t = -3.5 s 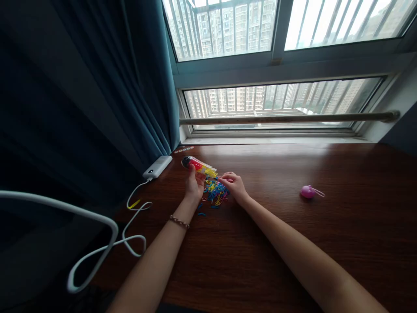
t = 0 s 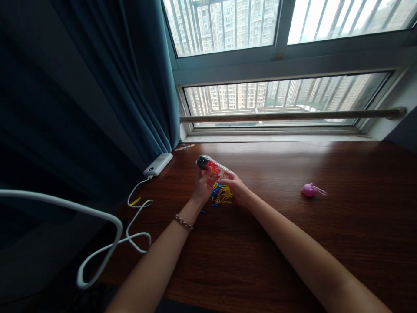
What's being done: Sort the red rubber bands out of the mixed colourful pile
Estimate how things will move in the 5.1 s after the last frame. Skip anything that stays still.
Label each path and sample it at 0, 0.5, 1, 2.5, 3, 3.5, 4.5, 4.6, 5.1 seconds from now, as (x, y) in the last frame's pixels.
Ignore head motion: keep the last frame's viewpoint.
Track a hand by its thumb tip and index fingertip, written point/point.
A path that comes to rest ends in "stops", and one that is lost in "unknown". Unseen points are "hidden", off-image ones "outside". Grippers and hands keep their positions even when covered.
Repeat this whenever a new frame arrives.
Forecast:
clear plastic bottle: (211, 166) (210, 166) (198, 164) (209, 168) (204, 168) (197, 168) (206, 165) (206, 165) (226, 161)
left hand: (210, 168)/(207, 162) (210, 167)/(207, 161) (194, 163)/(197, 162) (205, 166)/(203, 164) (199, 165)/(205, 165) (187, 165)/(196, 167) (196, 164)/(204, 167) (197, 165)/(207, 166) (216, 165)/(230, 170)
right hand: (217, 180)/(214, 168) (218, 179)/(213, 170) (222, 174)/(223, 173) (214, 186)/(215, 172) (217, 178)/(215, 174) unknown

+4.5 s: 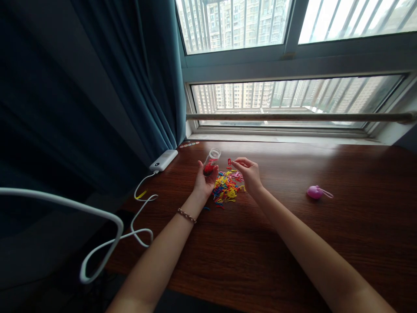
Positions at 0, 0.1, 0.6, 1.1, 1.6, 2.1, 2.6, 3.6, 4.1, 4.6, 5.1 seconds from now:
clear plastic bottle: (211, 163) (211, 163) (232, 158) (230, 156) (228, 157) (263, 150) (290, 157) (249, 159) (249, 159) (248, 160) (305, 158)
pink bottle lid with loop: (314, 192) (314, 192) (314, 192) (314, 192) (314, 192) (314, 192) (314, 192) (269, 154) (249, 137) (249, 145) (311, 141)
pile of colourful rubber bands: (227, 186) (227, 186) (227, 186) (227, 186) (227, 186) (227, 186) (234, 181) (228, 182) (227, 182) (226, 183) (231, 180)
left hand: (202, 161)/(209, 164) (202, 162)/(212, 164) (222, 163)/(235, 168) (232, 169)/(225, 167) (235, 172)/(227, 169) (240, 181)/(235, 169) (241, 185)/(243, 178) (241, 190)/(243, 181) (241, 190)/(242, 181) (241, 191)/(243, 184) (242, 188)/(242, 178)
right hand: (232, 165)/(232, 165) (232, 166)/(233, 162) (237, 155)/(234, 155) (234, 158)/(228, 155) (232, 162)/(228, 159) (261, 152)/(266, 150) (287, 157)/(294, 156) unknown

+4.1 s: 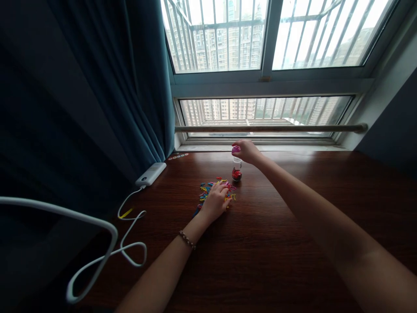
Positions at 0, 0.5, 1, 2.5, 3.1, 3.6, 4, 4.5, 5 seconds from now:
clear plastic bottle: (237, 170) (237, 170) (286, 166) (291, 165) stops
pink bottle lid with loop: (236, 150) (236, 156) (289, 151) (293, 153) stops
pile of colourful rubber bands: (217, 193) (216, 193) (221, 190) (251, 189) (257, 189) (253, 189) (253, 188) (260, 183) (259, 186)
left hand: (231, 199)/(232, 190) (232, 201)/(232, 193) (232, 198)/(231, 187) (225, 171)/(221, 166) (251, 174)/(253, 173) (240, 187)/(238, 182) (247, 192)/(241, 183) (269, 194)/(250, 176) (288, 168)/(277, 156)
right hand: (234, 153)/(232, 148) (236, 162)/(234, 153) (283, 157)/(285, 148) (272, 193)/(270, 187) (266, 181)/(261, 181) (253, 162)/(255, 157) unknown

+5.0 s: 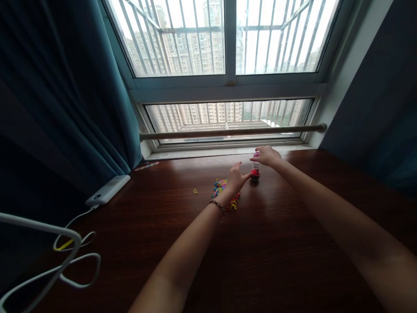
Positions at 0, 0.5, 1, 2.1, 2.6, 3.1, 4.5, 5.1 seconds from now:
clear plastic bottle: (255, 170) (259, 168) (261, 172) stops
pink bottle lid with loop: (257, 155) (279, 155) (275, 178) (281, 183) stops
red rubber band: hidden hidden hidden hidden hidden hidden (211, 209) (206, 226)
left hand: (253, 173)/(243, 162) (264, 172)/(257, 166) (263, 186)/(256, 174) (216, 194)/(210, 187) (222, 213)/(230, 206) (220, 208)/(226, 205) (219, 207)/(222, 204) (201, 201)/(207, 201)
right hand: (251, 160)/(256, 153) (271, 155)/(279, 150) (271, 179)/(275, 176) (224, 187)/(226, 182) (243, 196)/(238, 193) (241, 201)/(238, 198) (239, 197)/(235, 200) (229, 213)/(221, 211)

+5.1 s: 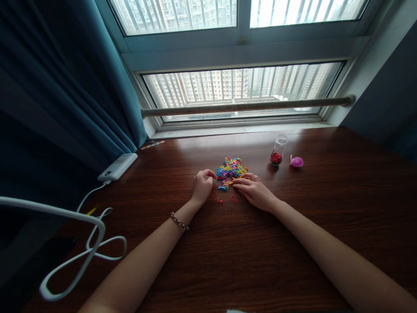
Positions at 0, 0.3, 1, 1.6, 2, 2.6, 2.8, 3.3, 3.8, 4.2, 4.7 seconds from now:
pile of colourful rubber bands: (232, 171) (232, 171) (232, 171) (232, 171) (232, 171) (232, 171) (232, 171) (232, 171) (232, 171) (233, 175) (225, 177)
small bunch of red rubber bands: hidden hidden hidden (252, 180) (239, 196) (237, 207) (238, 207) (238, 211) stops
left hand: (210, 178)/(216, 178) (219, 181)/(221, 180) (228, 186)/(228, 186) (225, 179)/(224, 178) (224, 178)/(224, 175) (224, 178)/(226, 178) (222, 175)/(226, 175) (224, 176)/(223, 176) (235, 197)/(235, 197) (220, 177)/(225, 166) (210, 171)/(211, 164)
right hand: (240, 190)/(232, 188) (244, 183)/(237, 182) (245, 184)/(239, 183) (248, 178)/(250, 178) (239, 191)/(233, 192) (233, 205)/(230, 201) (236, 195)/(232, 198) (240, 185)/(238, 192) (254, 172)/(250, 165) (249, 178)/(242, 176) (227, 171)/(220, 169)

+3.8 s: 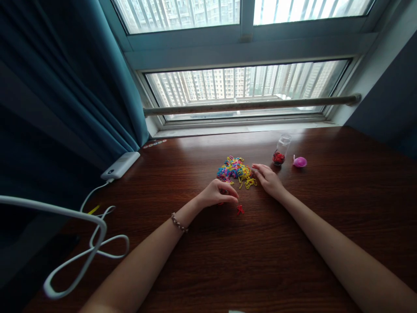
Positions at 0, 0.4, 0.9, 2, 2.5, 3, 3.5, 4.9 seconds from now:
pile of colourful rubber bands: (236, 171) (235, 174) (227, 176) (234, 174) stops
left hand: (237, 197)/(238, 197) (222, 176)/(227, 165) (211, 170)/(213, 163) (217, 176)/(216, 175) (214, 174)/(215, 172) (218, 175)/(219, 172) (215, 171)/(215, 168) (217, 168)/(219, 173)
right hand: (256, 172)/(252, 165) (251, 178)/(244, 176) (229, 171)/(222, 168) (234, 164)/(234, 164) (245, 164)/(244, 162) (244, 166)/(244, 163) (244, 165)/(244, 164) (236, 174)/(236, 174)

